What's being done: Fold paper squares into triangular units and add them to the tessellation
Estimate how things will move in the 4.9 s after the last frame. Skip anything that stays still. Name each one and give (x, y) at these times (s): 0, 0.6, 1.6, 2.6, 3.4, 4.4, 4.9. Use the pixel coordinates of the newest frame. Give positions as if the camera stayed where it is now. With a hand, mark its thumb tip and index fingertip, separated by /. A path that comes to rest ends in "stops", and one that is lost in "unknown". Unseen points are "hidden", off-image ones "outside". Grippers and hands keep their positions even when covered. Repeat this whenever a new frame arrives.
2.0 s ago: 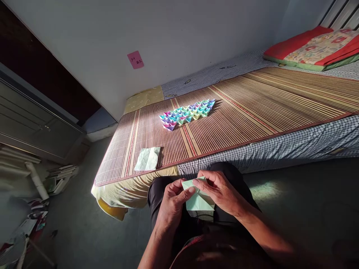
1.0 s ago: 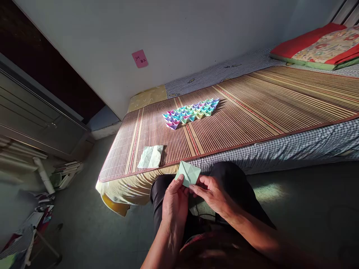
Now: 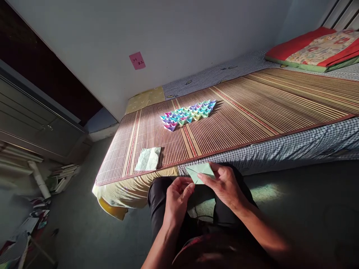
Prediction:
light green folded paper: (200, 173) (196, 183) (191, 187) (191, 183) (192, 182) (203, 189) (205, 189)
left hand: (196, 184)/(193, 183) (198, 188)/(195, 186) (196, 190)/(192, 198) (191, 187)/(188, 189) (193, 186)/(187, 188) (197, 185)/(194, 192) (197, 184)/(196, 193)
right hand: (198, 173)/(207, 180) (196, 185)/(204, 191) (196, 185)/(201, 192) (198, 182)/(202, 188) (198, 179)/(204, 187) (197, 180)/(200, 176) (203, 167)/(213, 182)

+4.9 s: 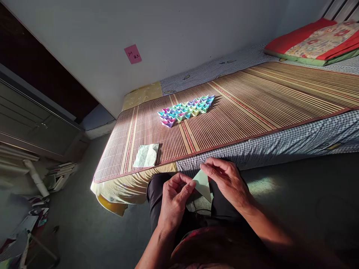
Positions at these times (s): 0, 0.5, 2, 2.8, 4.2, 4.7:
light green folded paper: (203, 185) (190, 175) (197, 179) (195, 184) (196, 181) (193, 182)
left hand: (195, 180)/(194, 188) (187, 174)/(185, 181) (191, 176)/(189, 181) (195, 179)/(195, 178) (198, 181)/(198, 191) (197, 181)/(196, 190)
right hand: (201, 163)/(211, 177) (192, 185)/(202, 192) (195, 180)/(191, 175) (194, 179)/(186, 174) (194, 172)/(198, 180) (194, 174)/(198, 182)

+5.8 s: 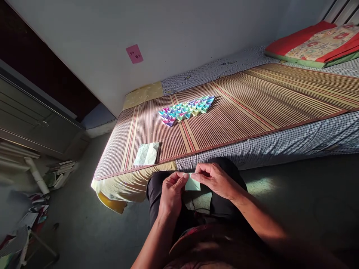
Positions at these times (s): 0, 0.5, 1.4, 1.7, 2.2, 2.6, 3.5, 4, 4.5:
light green folded paper: (192, 182) (186, 174) (188, 172) (189, 174) (193, 178) (194, 182) (190, 178) (188, 180) (189, 182)
left hand: (188, 174)/(188, 180) (182, 169)/(181, 175) (186, 170)/(180, 173) (186, 172)/(181, 176) (190, 172)/(188, 178) (192, 170)/(191, 180) (190, 186)/(188, 180) (183, 182)/(185, 188) (184, 178)/(183, 179)
right hand: (190, 175)/(202, 182) (190, 175)/(198, 182) (196, 173)/(198, 174) (194, 171)/(194, 171) (190, 174)/(197, 181) (189, 180)/(201, 185) (193, 170)/(189, 169) (191, 175)/(196, 181) (192, 176)/(196, 184)

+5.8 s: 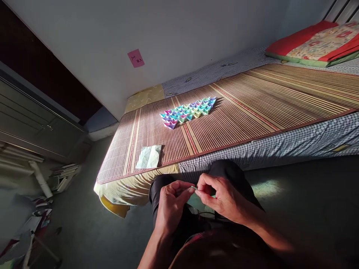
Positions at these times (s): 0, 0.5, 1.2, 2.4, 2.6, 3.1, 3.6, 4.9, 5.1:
light green folded paper: (195, 195) (195, 193) (196, 182) (192, 178) (191, 177) (190, 177) (192, 178) (197, 185) (199, 183)
left hand: (197, 188)/(196, 188) (192, 184)/(192, 188) (189, 180)/(189, 186) (189, 183)/(190, 183) (190, 184)/(191, 183) (187, 182)/(185, 174) (188, 183)/(187, 176) (197, 184)/(201, 189) (195, 182)/(197, 190)
right hand: (198, 190)/(203, 197) (195, 186)/(204, 194) (192, 186)/(197, 186) (198, 179)/(198, 182) (197, 179)/(199, 183) (197, 177)/(200, 183) (196, 181)/(200, 186) (198, 181)/(201, 188) (196, 180)/(198, 183)

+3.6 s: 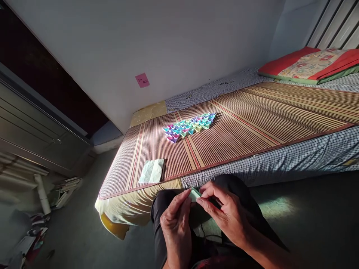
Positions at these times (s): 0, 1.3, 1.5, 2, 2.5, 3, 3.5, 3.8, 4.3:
light green folded paper: (195, 195) (201, 203) (203, 201) (202, 201) (202, 209) (199, 199) stops
left hand: (191, 200)/(190, 192) (201, 201)/(205, 207) (198, 199)/(201, 207) (200, 198)/(199, 205) (206, 206)/(202, 214) (195, 195)/(195, 206) (192, 196)/(192, 205) (195, 196)/(195, 205) (195, 195)/(193, 202)
right hand: (199, 198)/(203, 203) (201, 197)/(204, 205) (199, 196)/(201, 200) (200, 198)/(208, 206) (201, 199)/(216, 210) (196, 199)/(206, 213) (196, 204)/(204, 216) (197, 201)/(203, 216) (197, 196)/(206, 207)

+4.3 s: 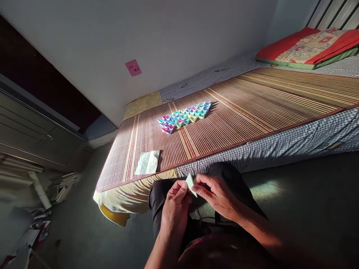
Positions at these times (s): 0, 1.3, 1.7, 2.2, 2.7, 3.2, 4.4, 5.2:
light green folded paper: (191, 185) (191, 185) (190, 186) (193, 187) (196, 185) (197, 193) (191, 190) (189, 186)
left hand: (189, 182)/(187, 189) (189, 183)/(196, 183) (190, 183)/(197, 184) (196, 188)/(187, 174) (202, 188)/(203, 197) (198, 188)/(197, 197) (189, 184)/(192, 192) (186, 185)/(184, 183)
right hand: (191, 184)/(199, 193) (200, 182)/(188, 183) (198, 184)/(186, 184) (190, 178)/(194, 185) (193, 177)/(198, 185) (191, 182)/(198, 191) (193, 188)/(191, 193) (193, 183)/(196, 190)

